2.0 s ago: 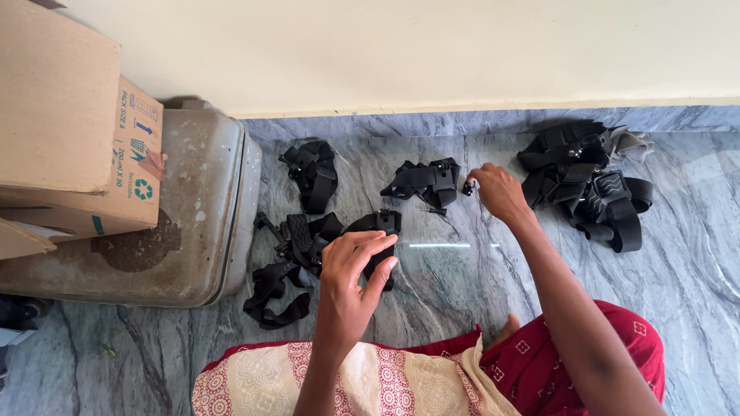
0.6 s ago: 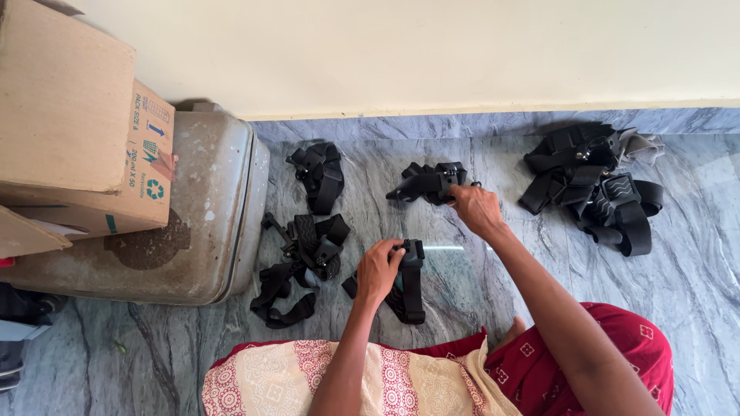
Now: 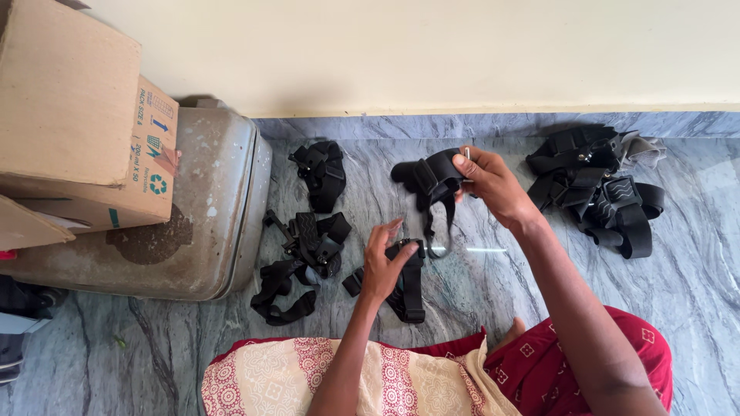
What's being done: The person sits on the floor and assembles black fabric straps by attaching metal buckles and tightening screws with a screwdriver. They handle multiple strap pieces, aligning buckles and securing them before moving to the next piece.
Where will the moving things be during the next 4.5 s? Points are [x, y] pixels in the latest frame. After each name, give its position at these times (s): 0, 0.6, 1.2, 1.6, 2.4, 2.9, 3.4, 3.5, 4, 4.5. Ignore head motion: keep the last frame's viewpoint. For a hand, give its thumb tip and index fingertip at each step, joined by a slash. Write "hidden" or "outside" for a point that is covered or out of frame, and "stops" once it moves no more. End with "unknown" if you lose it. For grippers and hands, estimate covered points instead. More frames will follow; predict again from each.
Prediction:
black head strap with mount plate: [407, 278] [407, 278] [404, 274] [396, 247] [391, 307] [405, 362] [369, 372] [364, 375] [373, 360] [383, 348]
black fabric head strap: [431, 185] [378, 183] stops
black thumbscrew with metal shaft: [467, 157] [468, 144] [462, 184] [407, 180] hidden hidden hidden hidden hidden hidden
small black mount adapter: [478, 185] [478, 185] [468, 195] [421, 193] [421, 250] [431, 279] [421, 284] [419, 281] [412, 274] [411, 273]
left hand: [417, 245]/[403, 220] [405, 252]/[390, 224] [407, 248]/[397, 239] [393, 231]/[383, 221] [382, 272]/[364, 253] [398, 297]/[379, 285] [392, 303]/[373, 290] [393, 303]/[374, 292] [401, 298]/[382, 282] [414, 290]/[383, 269]
right hand: [458, 157]/[448, 171] [462, 147]/[449, 144] [464, 187]/[461, 181] [427, 177]/[416, 181] [438, 256]/[432, 230] [453, 282]/[455, 272] [453, 294]/[451, 288] [453, 289]/[448, 287] [452, 281]/[437, 280] [451, 274]/[428, 272]

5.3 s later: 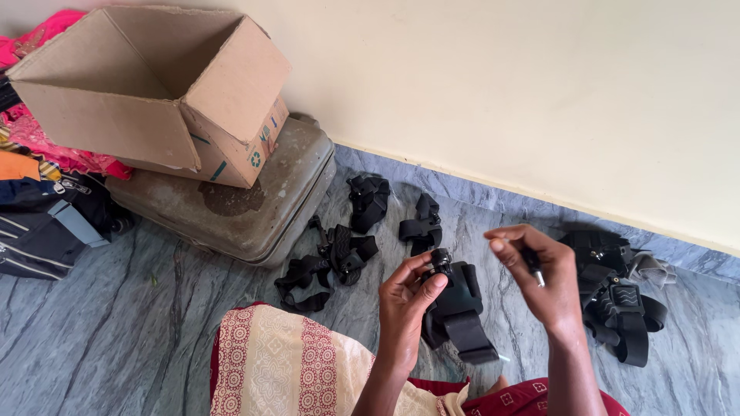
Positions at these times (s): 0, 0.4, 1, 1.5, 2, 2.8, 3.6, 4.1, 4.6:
black head strap with mount plate: [458, 305] [457, 308] [458, 301] [456, 318] [453, 334] [427, 320] [441, 303] [443, 323] [454, 311]
black thumbscrew with metal shaft: [532, 263] [525, 273] [523, 276] [522, 247] [540, 290] [575, 273] [489, 292] [477, 291] hidden
small black mount adapter: [441, 258] [440, 258] [442, 264] [437, 270] [440, 277] [585, 244] [468, 270] [458, 278] [475, 284]
left hand: [444, 278]/[440, 256] [443, 277]/[446, 262] [450, 283]/[446, 255] [440, 285]/[452, 268] [443, 293]/[461, 281] [435, 281]/[430, 259] [465, 293]/[454, 266] [454, 288]/[449, 273] [454, 291]/[445, 263]
right hand: [494, 245]/[491, 239] [481, 259]/[475, 255] [478, 273]/[478, 257] [504, 258]/[502, 221] [541, 260]/[534, 280] [591, 240]/[570, 229] [477, 272]/[467, 252] [467, 282]/[455, 263] [489, 293]/[485, 271]

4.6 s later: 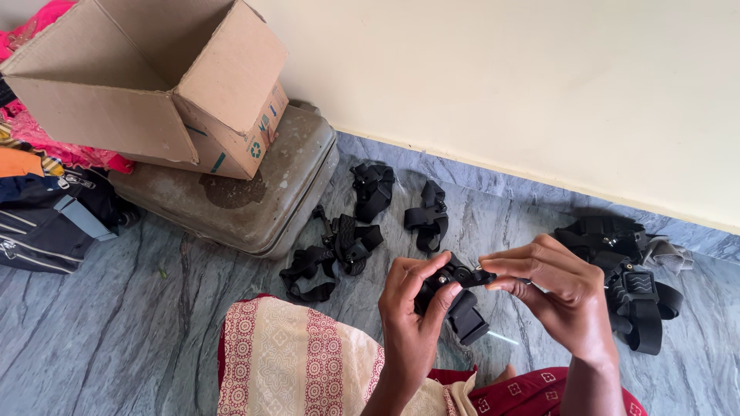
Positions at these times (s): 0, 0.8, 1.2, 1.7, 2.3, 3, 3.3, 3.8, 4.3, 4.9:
black head strap with mount plate: [458, 306] [454, 310] [453, 310] [450, 315] [467, 310] [454, 335] [450, 338] [461, 330] [457, 329] [448, 339]
black thumbscrew with metal shaft: hidden hidden hidden hidden [565, 260] [529, 275] [526, 276] [516, 261] [512, 262] [499, 285]
small black mount adapter: [480, 277] [471, 282] [465, 281] [460, 282] [441, 276] [431, 278] [434, 282] [440, 272] [436, 276] [428, 284]
left hand: [457, 285]/[448, 256] [456, 288]/[451, 251] [474, 297]/[454, 257] [466, 293]/[459, 263] [453, 292]/[457, 272] [434, 296]/[453, 284] [437, 300]/[456, 289] [446, 292]/[459, 276] [441, 294]/[457, 280] [436, 298]/[448, 289]
right hand: [494, 287]/[490, 264] [495, 295]/[482, 275] [492, 301]/[476, 273] [485, 298]/[471, 274] [553, 258]/[536, 250] [533, 280]/[511, 253] [529, 282]/[514, 253] [522, 272]/[518, 247] [519, 273]/[514, 250] [503, 299]/[497, 276]

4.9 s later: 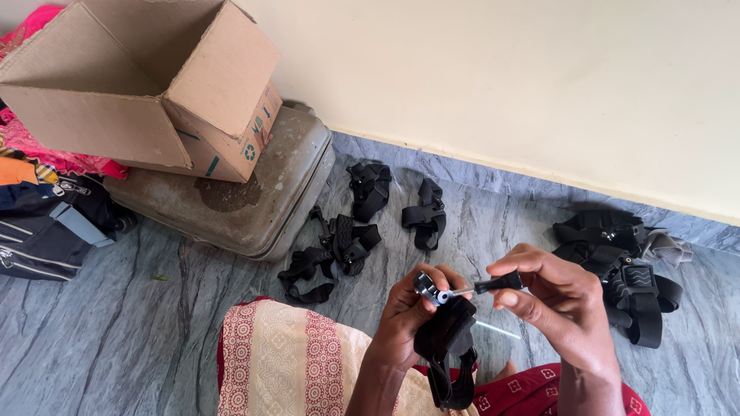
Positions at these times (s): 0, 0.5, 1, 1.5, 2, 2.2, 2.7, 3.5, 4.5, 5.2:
black head strap with mount plate: [445, 339] [447, 329] [444, 318] [450, 330] [447, 337] [448, 329] [450, 337] [429, 315] [432, 362] [443, 360]
black thumbscrew with metal shaft: [495, 284] [477, 290] [466, 283] [473, 290] [468, 294] [478, 299] [481, 301] [521, 311] [551, 281] [534, 290]
small black mount adapter: [424, 284] [429, 277] [423, 271] [439, 273] [434, 282] [431, 281] [436, 283] [401, 262] [426, 308] [438, 308]
left hand: [433, 298]/[444, 288] [437, 292]/[445, 281] [434, 282]/[442, 269] [442, 290]/[455, 278] [442, 297]/[450, 283] [441, 294]/[449, 265] [441, 297]/[444, 258] [409, 278]/[404, 234] [424, 323]/[443, 306] [443, 328]/[460, 305]
right hand: [499, 298]/[493, 274] [487, 306]/[486, 279] [476, 297]/[469, 273] [498, 317]/[488, 289] [493, 329]/[480, 299] [493, 315]/[489, 282] [477, 312]/[505, 296] [530, 297]/[527, 291] [567, 289]/[571, 269] [537, 300]/[544, 278]

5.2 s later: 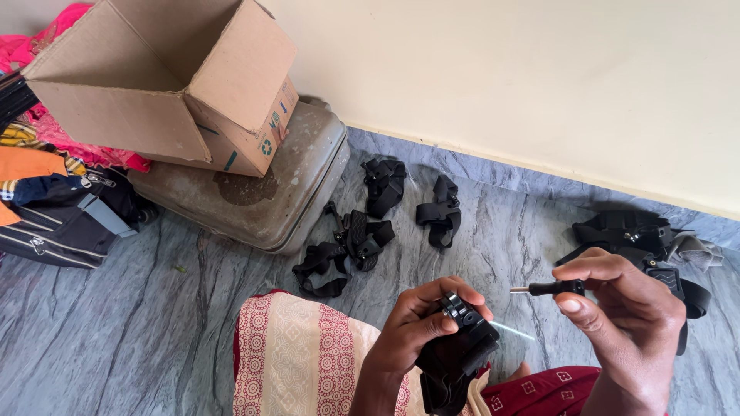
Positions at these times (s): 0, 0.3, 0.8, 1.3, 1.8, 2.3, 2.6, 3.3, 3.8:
black head strap with mount plate: [456, 356] [452, 347] [447, 347] [449, 345] [447, 343] [448, 343] [445, 336] [445, 332] [448, 326]
black thumbscrew with metal shaft: [553, 288] [549, 290] [553, 284] hidden hidden hidden [511, 266] [479, 294] [473, 286]
small black mount adapter: [452, 304] [442, 287] [458, 285] [461, 281] [459, 281] [459, 282] [451, 274] [446, 268] [437, 263]
left hand: [457, 323]/[474, 301] [441, 304]/[466, 297] [433, 296]/[464, 299] [436, 286]/[455, 257] [441, 282]/[452, 264] [442, 285]/[453, 263] [436, 280]/[443, 257] [434, 277]/[438, 256] [433, 275]/[429, 257]
right hand: [556, 298]/[564, 276] [563, 297]/[559, 275] [577, 256]/[534, 264] [495, 272]/[470, 257] [472, 281]/[453, 277] [475, 280]/[452, 277] [518, 279]/[507, 247] [488, 308]/[478, 284] [495, 300]/[478, 273]

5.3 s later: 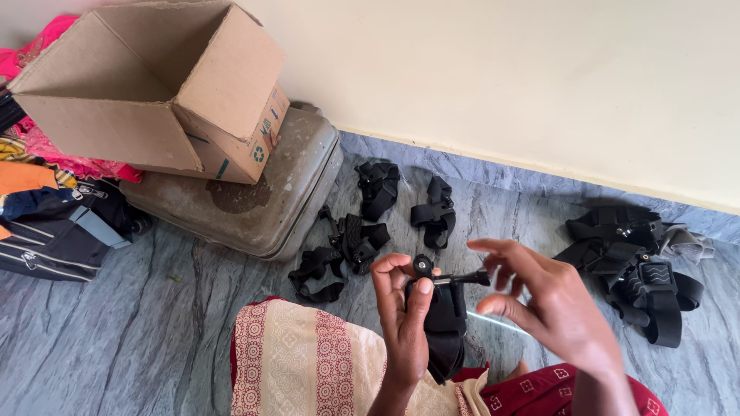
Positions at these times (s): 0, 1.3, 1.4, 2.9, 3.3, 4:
black head strap with mount plate: [444, 324] [445, 320] [445, 318] [454, 314] [453, 311] [463, 319]
black thumbscrew with metal shaft: [464, 278] [458, 272] [457, 272] [472, 289] [472, 275] [489, 284]
small black mount adapter: [422, 266] [416, 263] [416, 261] [436, 264] [430, 256] [446, 264]
left hand: [424, 280]/[411, 260] [418, 275]/[416, 247] [417, 275]/[416, 247] [442, 284]/[429, 282] [438, 278]/[428, 272] [455, 287]/[440, 246]
right hand: [476, 297]/[474, 254] [477, 283]/[486, 265] [475, 281]/[488, 265] [492, 287]/[498, 306] [537, 314]/[533, 281] [528, 307]/[541, 260]

